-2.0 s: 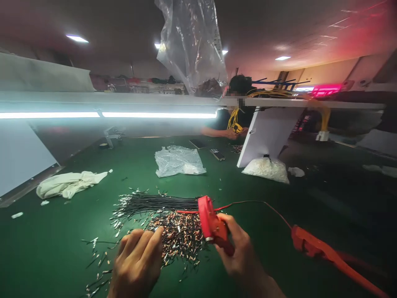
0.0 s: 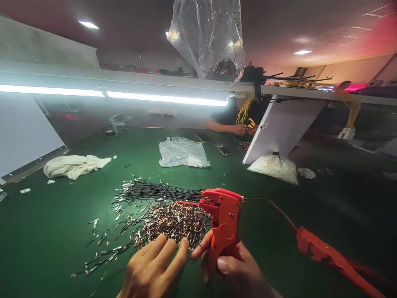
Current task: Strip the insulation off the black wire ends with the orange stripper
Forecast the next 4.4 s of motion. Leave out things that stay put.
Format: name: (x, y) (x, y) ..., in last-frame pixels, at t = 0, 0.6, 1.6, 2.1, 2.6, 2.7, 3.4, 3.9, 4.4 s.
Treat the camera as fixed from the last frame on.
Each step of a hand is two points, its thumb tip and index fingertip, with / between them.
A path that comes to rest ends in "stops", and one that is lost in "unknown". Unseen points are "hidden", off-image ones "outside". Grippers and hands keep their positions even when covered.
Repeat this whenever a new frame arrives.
orange and red wire stripper: (226, 225) (228, 217) (226, 224) (230, 217) (226, 227) (225, 229) (219, 223) (216, 226) (209, 245)
left hand: (177, 255)/(186, 245) (167, 238)/(174, 234) (163, 234)/(170, 229) (163, 238)/(171, 233) (198, 274)/(191, 238) (193, 268)/(190, 240) (168, 238)/(172, 238) (164, 236)/(174, 227) (169, 240)/(176, 236)
right hand: (220, 266)/(203, 249) (226, 245)/(211, 232) (235, 283)/(214, 254) (230, 263)/(214, 227) unknown

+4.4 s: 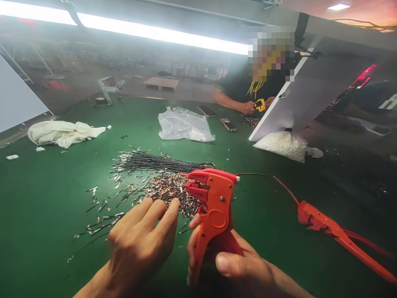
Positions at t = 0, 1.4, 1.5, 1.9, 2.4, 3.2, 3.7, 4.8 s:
orange and red wire stripper: (216, 215) (208, 208) (207, 209) (205, 208) (202, 210) (220, 197) (218, 197) (215, 222)
single thin black wire: hidden (111, 239) (113, 239) (114, 240) (117, 235) hidden hidden (172, 202)
left hand: (171, 209)/(179, 205) (185, 221)/(186, 215) (186, 222)/(187, 216) (185, 223)/(186, 217) (184, 223)/(186, 214) (192, 235)/(201, 227) (189, 234)/(196, 226) (155, 205)/(171, 201)
right hand: (222, 264)/(194, 228) (204, 230)/(199, 242) (203, 231)/(199, 244) (199, 229)/(200, 243) (198, 229)/(201, 245) (205, 224)/(202, 216) (207, 232)/(201, 220) (223, 279)/(202, 270)

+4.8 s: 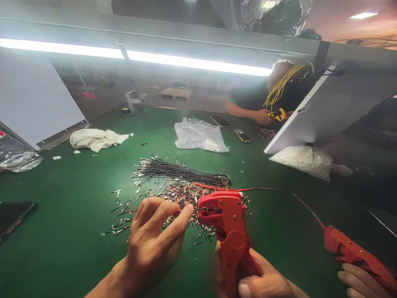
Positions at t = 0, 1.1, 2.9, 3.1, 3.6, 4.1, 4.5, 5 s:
orange and red wire stripper: (234, 236) (237, 233) (231, 229) (230, 228) (231, 228) (231, 229) (235, 233) (234, 233)
left hand: (177, 212)/(193, 210) (187, 210)/(194, 214) (187, 211)/(194, 214) (187, 211)/(193, 216) (185, 209)/(190, 214) (185, 212)/(190, 217) (186, 214)/(194, 216) (186, 215)/(195, 218)
right hand: (245, 297)/(221, 285) (239, 267)/(225, 268) (229, 256)/(228, 275) (232, 256)/(221, 276) (236, 263)/(221, 280) (242, 271)/(222, 285) (245, 281)/(225, 294) (239, 284)/(222, 288)

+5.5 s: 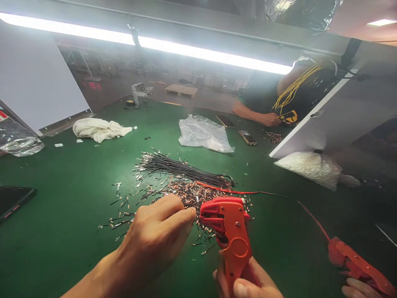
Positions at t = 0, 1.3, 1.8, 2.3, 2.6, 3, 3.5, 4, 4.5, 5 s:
orange and red wire stripper: (238, 240) (262, 212) (252, 220) (232, 222) (225, 221) (248, 204) (244, 199) (240, 201) (216, 229) (189, 290)
single thin black wire: (198, 213) (216, 235) (223, 245) (219, 248) (212, 248) (150, 230) (143, 253) (136, 237) hidden hidden
left hand: (186, 215)/(196, 220) (206, 239)/(210, 232) (217, 258)/(218, 254) (213, 257)/(210, 266) (207, 258)/(208, 264) (205, 251)/(203, 264) (203, 251)/(203, 238) (192, 216)/(189, 216) (174, 188)/(169, 196) (166, 184)/(164, 188)
right hand: (237, 290)/outside (236, 239)/(234, 223) (229, 245)/(228, 232) (234, 248)/(232, 239) (230, 249)/(225, 238) (242, 222)/(240, 214) (239, 216)/(241, 212) (239, 219)/(240, 213) (230, 241)/(226, 228) outside/(206, 269)

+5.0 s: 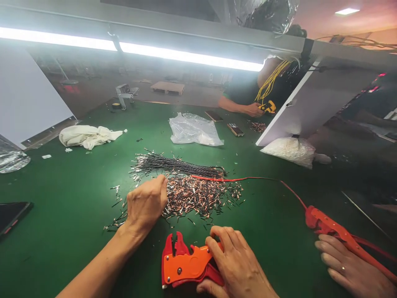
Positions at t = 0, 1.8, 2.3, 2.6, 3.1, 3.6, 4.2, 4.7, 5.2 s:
orange and red wire stripper: (194, 266) (196, 264) (196, 264) (196, 264) (197, 265) (213, 201) (214, 191) (216, 186) (217, 192)
single thin black wire: hidden hidden hidden hidden hidden hidden hidden (207, 218) (191, 193)
left hand: (163, 181)/(162, 185) (171, 186)/(167, 194) (171, 188)/(169, 196) (170, 188)/(169, 196) (175, 185)/(174, 189) (166, 183)/(170, 176) (184, 204)/(191, 197) (202, 218)/(206, 207) (176, 199)/(187, 197)

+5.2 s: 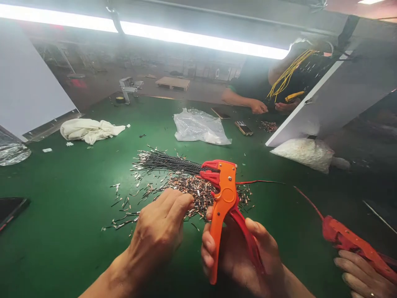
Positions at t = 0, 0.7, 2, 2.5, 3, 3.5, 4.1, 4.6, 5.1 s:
orange and red wire stripper: (226, 199) (227, 210) (227, 213) (223, 211) (225, 210) (225, 216) (224, 215) (219, 215) (220, 213)
single thin black wire: (196, 199) (199, 198) (206, 208) (205, 206) (201, 202) (173, 213) (125, 233) (134, 231) (143, 230)
left hand: (180, 204)/(192, 203) (187, 208)/(198, 201) (194, 217)/(203, 211) (193, 213)/(202, 211) (190, 209)/(200, 207) (191, 210)/(195, 214) (193, 216)/(193, 229) (197, 219)/(198, 233) (200, 218)/(202, 229)
right hand: (248, 223)/(212, 220) (247, 250)/(215, 241) (240, 225)/(217, 266) (228, 221)/(220, 258) (236, 221)/(222, 257) (225, 249)/(207, 226) (219, 244)/(205, 232) (214, 247)/(202, 239) (210, 236)/(207, 241)

